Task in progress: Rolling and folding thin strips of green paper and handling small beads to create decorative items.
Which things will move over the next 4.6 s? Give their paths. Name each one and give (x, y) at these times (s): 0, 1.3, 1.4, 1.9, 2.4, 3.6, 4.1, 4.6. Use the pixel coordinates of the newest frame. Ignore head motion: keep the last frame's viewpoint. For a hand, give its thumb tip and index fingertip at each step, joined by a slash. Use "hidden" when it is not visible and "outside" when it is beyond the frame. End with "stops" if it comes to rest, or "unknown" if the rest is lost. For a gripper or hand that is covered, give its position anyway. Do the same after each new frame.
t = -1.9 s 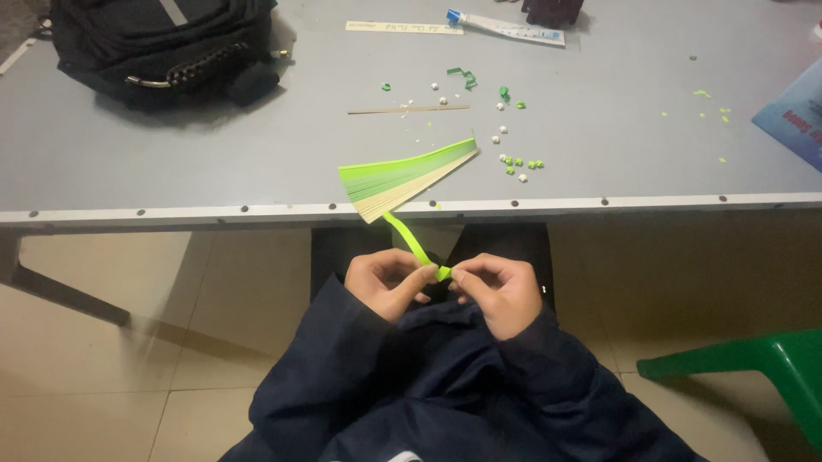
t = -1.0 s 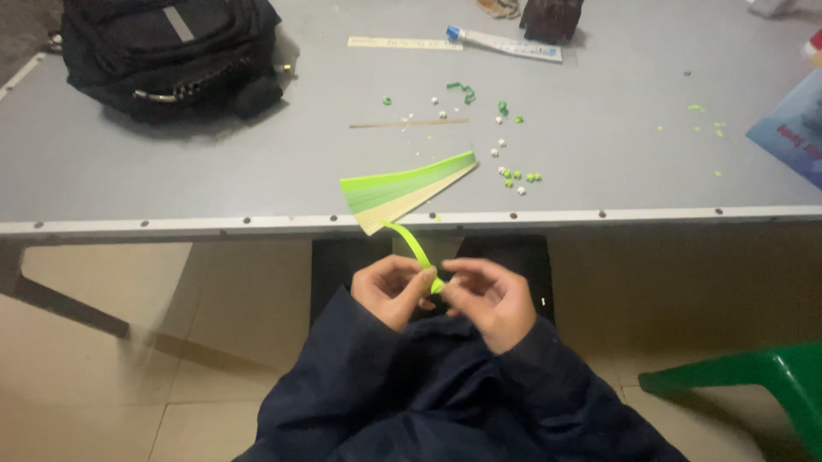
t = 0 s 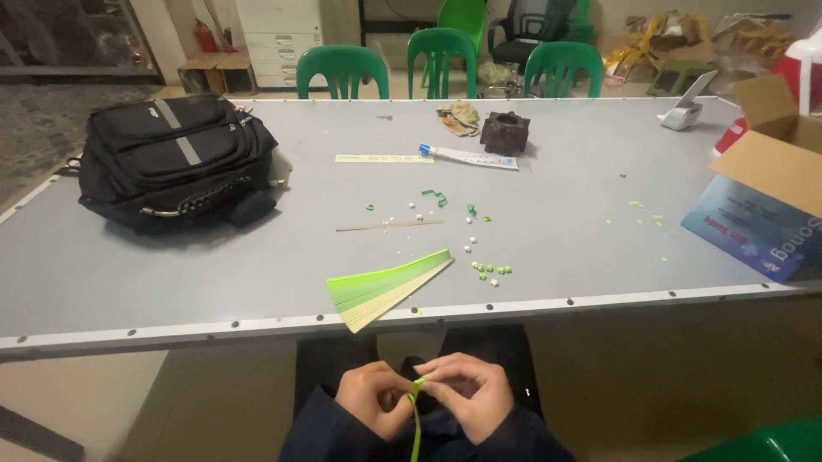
lime green paper strip: (416, 408) (394, 188) (393, 180) (420, 175) stops
grey-brown paper strip: (389, 226) (389, 226) (389, 226) (389, 226) (406, 224) (368, 153) (370, 273) (416, 294)
left hand: (405, 400)/(416, 396) (364, 163)/(361, 158) (389, 181)/(389, 181) (401, 242)/(400, 234) (399, 236)/(401, 230) (411, 230)/(417, 235) (413, 289)/(429, 293) (414, 304)/(423, 307)
right hand: (421, 383)/(420, 384) (460, 286)/(450, 283) (458, 276)/(451, 271) (465, 239)/(462, 230) (433, 225)/(437, 222) (425, 260)/(417, 257) (449, 304)/(445, 302) (468, 306)/(462, 299)

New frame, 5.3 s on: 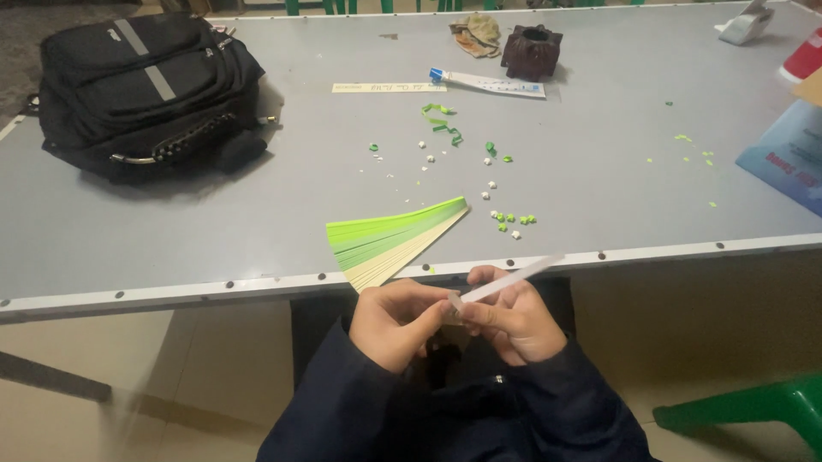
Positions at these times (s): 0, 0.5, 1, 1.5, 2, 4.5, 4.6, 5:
grey-brown paper strip: (498, 285) (503, 287) (511, 283) (509, 284) (504, 281) (445, 321) (481, 306) (499, 246)
left hand: (451, 305)/(456, 296) (455, 298)/(452, 291) (444, 287)/(441, 284) (446, 301)/(446, 293) (446, 312)/(444, 309) (453, 317)/(461, 314) (457, 317)/(461, 314) (432, 311)/(429, 311)
right hand: (464, 309)/(474, 287) (458, 302)/(457, 299) (463, 304)/(462, 299) (458, 308)/(461, 305) (450, 309)/(451, 304) unknown

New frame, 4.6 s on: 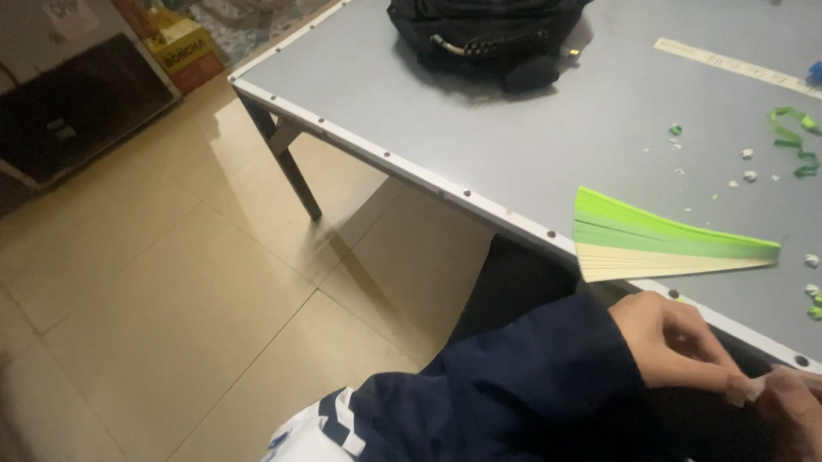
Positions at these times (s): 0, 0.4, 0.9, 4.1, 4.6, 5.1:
grey-brown paper strip: (753, 388) outside outside hidden outside outside
left hand: (753, 388)/(743, 385) (713, 357)/(703, 354) (741, 362)/(716, 372) unknown
right hand: (778, 375)/(763, 378) (725, 342)/(716, 351) (731, 352)/(725, 347) unknown

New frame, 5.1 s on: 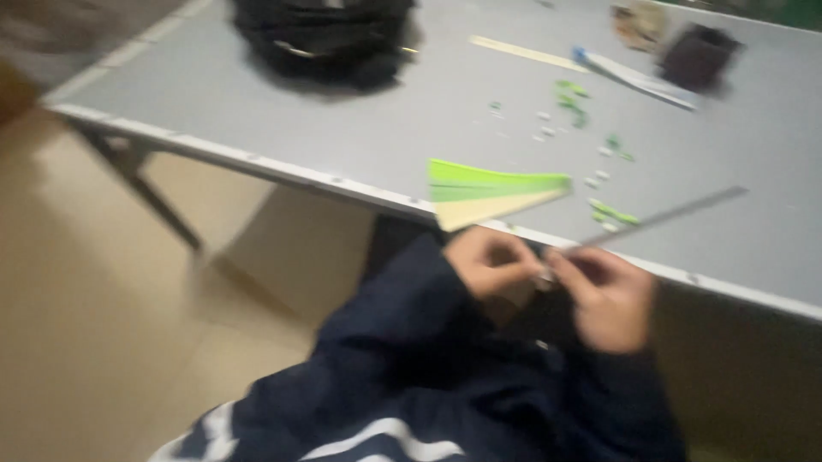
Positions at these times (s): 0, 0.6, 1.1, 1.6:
grey-brown paper strip: (649, 222) (642, 231) (653, 238) (585, 337)
left hand: (544, 271)/(542, 274) (535, 278)/(531, 276) (546, 295)/(537, 271) (515, 260)/(525, 242)
right hand: (546, 255)/(554, 256) (544, 253)/(550, 252) (551, 256)/(554, 255) (499, 339)/(496, 316)

